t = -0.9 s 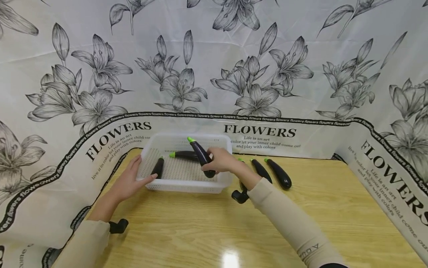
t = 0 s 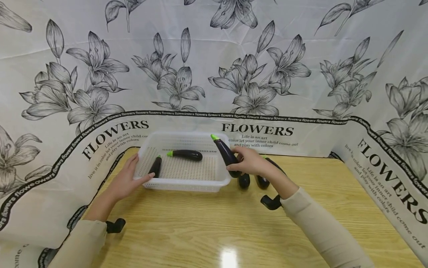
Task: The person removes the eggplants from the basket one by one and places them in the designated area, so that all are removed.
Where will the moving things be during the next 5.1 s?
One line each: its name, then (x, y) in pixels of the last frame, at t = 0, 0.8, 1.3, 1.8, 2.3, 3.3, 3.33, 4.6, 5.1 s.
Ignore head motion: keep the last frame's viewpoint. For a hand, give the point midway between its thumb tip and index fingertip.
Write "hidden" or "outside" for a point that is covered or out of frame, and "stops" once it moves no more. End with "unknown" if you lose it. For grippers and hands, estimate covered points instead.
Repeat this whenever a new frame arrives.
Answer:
dark purple eggplant: (227, 156) (266, 159) (286, 159) (294, 163) (293, 169) stops
right hand: (234, 160) (273, 162) (293, 163) (302, 166) (301, 170) (302, 169) (302, 169) (259, 161) (238, 160)

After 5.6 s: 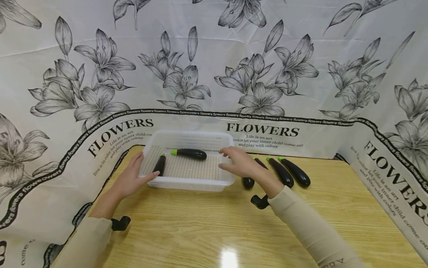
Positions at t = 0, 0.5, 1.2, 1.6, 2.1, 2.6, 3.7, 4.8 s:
dark purple eggplant: (191, 153) (191, 153) (191, 153) (190, 153) (191, 153) (189, 146) (219, 160) (262, 167)
right hand: (225, 158) (217, 154) (199, 143) (200, 148) (203, 153) (202, 148) (235, 164) (274, 174)

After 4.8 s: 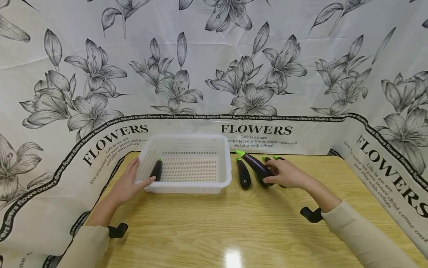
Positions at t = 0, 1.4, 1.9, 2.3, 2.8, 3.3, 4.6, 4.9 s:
dark purple eggplant: (257, 167) (307, 164) (305, 167) stops
right hand: (269, 173) (321, 169) (319, 172) (320, 171) (321, 168) (306, 165) (235, 163) (222, 167)

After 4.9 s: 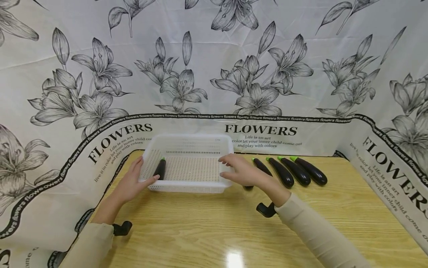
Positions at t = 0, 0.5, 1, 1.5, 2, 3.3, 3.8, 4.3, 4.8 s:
dark purple eggplant: (160, 170) (160, 170) (160, 170) (160, 170) (158, 170) (176, 160) (198, 159) (226, 157) (255, 156)
right hand: (226, 167) (209, 169) (181, 168) (170, 168) (165, 171) (184, 160) (205, 159) (233, 154) (262, 154)

